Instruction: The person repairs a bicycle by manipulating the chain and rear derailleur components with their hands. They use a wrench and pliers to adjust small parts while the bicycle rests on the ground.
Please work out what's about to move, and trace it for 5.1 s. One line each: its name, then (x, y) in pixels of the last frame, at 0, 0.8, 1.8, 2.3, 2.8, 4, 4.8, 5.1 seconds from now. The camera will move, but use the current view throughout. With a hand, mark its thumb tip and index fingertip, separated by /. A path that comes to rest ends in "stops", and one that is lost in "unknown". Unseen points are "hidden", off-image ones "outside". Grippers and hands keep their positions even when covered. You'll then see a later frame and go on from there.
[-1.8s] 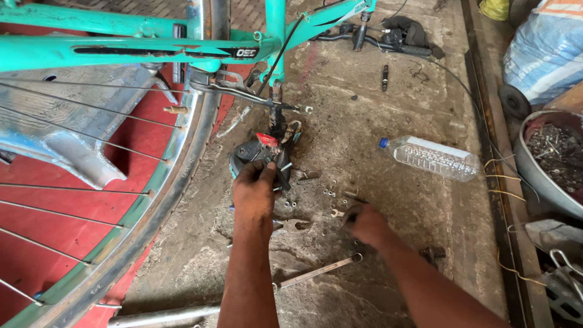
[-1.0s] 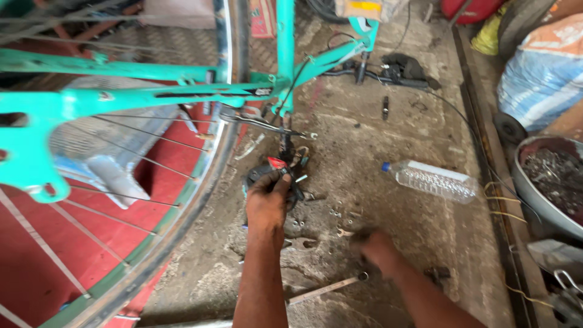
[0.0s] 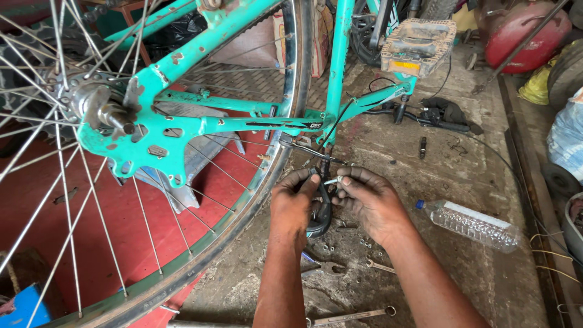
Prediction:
black brake pad with bolt: (322, 185) (322, 186) (315, 182) (313, 182) (308, 181) (302, 179) (312, 170) (316, 171)
small metal washer: (340, 179) (334, 184) (320, 185) (319, 182) hidden hidden hidden hidden
left hand: (318, 176)/(316, 173) (318, 178)/(317, 172) (310, 179)/(310, 173) (312, 178)/(309, 170) (304, 174)/(303, 168) (296, 173)/(298, 166) (314, 179)/(309, 162) (316, 178)/(313, 161)
right hand: (345, 182)/(340, 174) (335, 192)/(333, 180) (325, 191)/(323, 179) (322, 189)/(322, 179) (327, 179)/(330, 171) (386, 183)/(388, 178) (379, 250)/(380, 246) (377, 235)/(373, 228)

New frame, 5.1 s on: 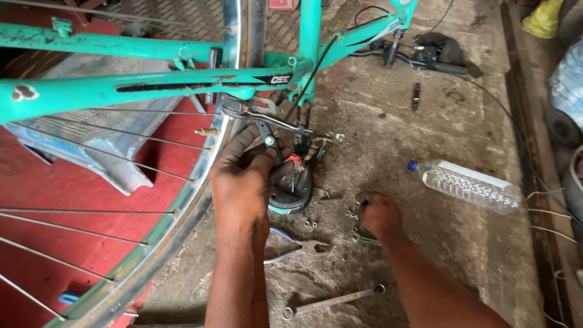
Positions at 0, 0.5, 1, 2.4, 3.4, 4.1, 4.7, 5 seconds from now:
black brake pad with bolt: (269, 140) (272, 140) (273, 139) (267, 138) (238, 159) (248, 159) (192, 158) (191, 162)
metal V-brake arm: (284, 125) (284, 125) (284, 125) (284, 125) (284, 125) (284, 125) (252, 144) (265, 147)
left hand: (269, 151)/(264, 126) (272, 151)/(269, 128) (272, 151)/(270, 129) (263, 153)/(260, 134) (248, 151)/(243, 147) (254, 171)/(253, 165) (202, 167)/(203, 148) (203, 170)/(203, 148)
right hand: (364, 205)/(359, 198) (368, 201)/(369, 197) (357, 223)/(359, 217) (342, 195)/(338, 192) (365, 125)/(365, 129) (347, 196)/(352, 213) (277, 131)/(228, 126) (331, 107)/(257, 130)

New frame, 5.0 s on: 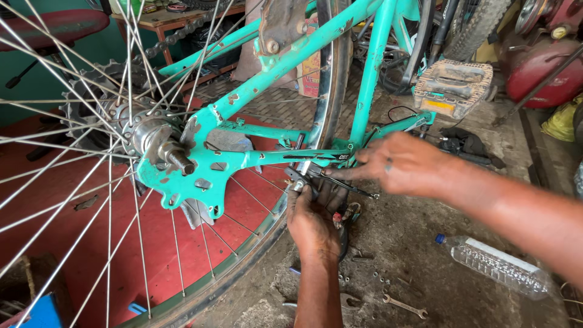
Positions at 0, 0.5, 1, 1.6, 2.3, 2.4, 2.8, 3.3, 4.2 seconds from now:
black brake pad with bolt: (300, 182) (304, 183) (303, 180) (324, 184) (299, 184) (300, 184) (299, 184) (306, 183) (295, 188)
metal V-brake arm: (342, 183) (343, 183) (343, 181) (342, 182) (332, 175) (332, 175) (331, 176) (334, 185) (334, 185)
left hand: (307, 188)/(308, 176) (309, 189)/(313, 180) (310, 188)/(312, 181) (325, 187)/(326, 182) (301, 193)/(303, 188) (300, 194)/(303, 187) (301, 192)/(304, 187) (307, 191)/(309, 187) (300, 185)/(295, 179)
right hand: (392, 166)/(341, 171) (392, 169)/(351, 174) (362, 170)/(351, 171) (395, 177)/(382, 171) (338, 160)/(338, 166) (336, 161)/(336, 164) (333, 164)/(331, 162) (387, 176)/(381, 169) (367, 184)/(365, 186)

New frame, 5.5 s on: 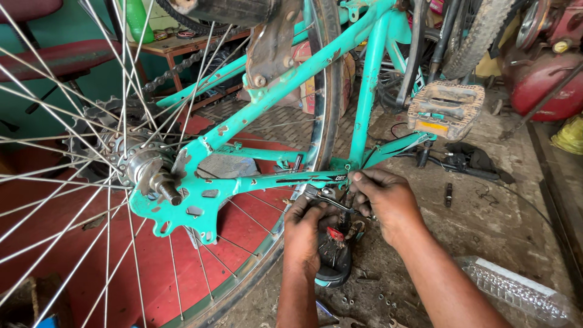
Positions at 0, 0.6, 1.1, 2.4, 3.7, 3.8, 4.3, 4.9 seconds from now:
metal V-brake arm: (332, 201) (328, 199) (332, 198) (338, 201) (340, 193) (340, 193) (318, 200) (313, 198)
small metal spacer washer: hidden (329, 192) (332, 191) (343, 195) (344, 188) (344, 188) hidden hidden
left hand: (321, 205)/(326, 197) (324, 204)/(330, 197) (326, 202)/(331, 196) (334, 208)/(340, 204) (338, 198)/(344, 193) (336, 197)/(341, 191) (339, 206)/(345, 202) (339, 206)/(344, 200)
right hand: (355, 179)/(352, 181) (337, 197)/(340, 191) (342, 191)/(343, 183) (351, 193)/(352, 186) (347, 261)/(349, 251) (359, 236)/(360, 228) (348, 201)/(345, 190) (340, 204)/(345, 192)

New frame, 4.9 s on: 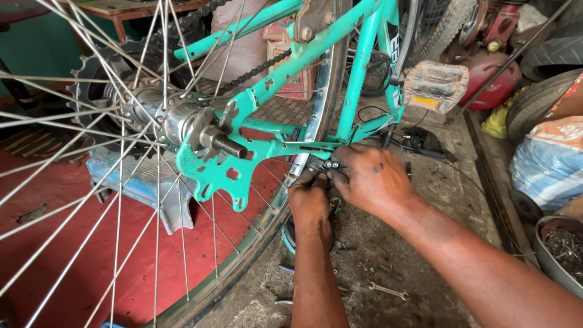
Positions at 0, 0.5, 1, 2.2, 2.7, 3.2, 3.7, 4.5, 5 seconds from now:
metal V-brake arm: (322, 168) (322, 172) (324, 171) (343, 175) (337, 177) stops
left hand: (324, 174)/(329, 169) (323, 176)/(328, 172) (322, 174)/(327, 172) (317, 176)/(322, 172) (316, 176)/(319, 172) stops

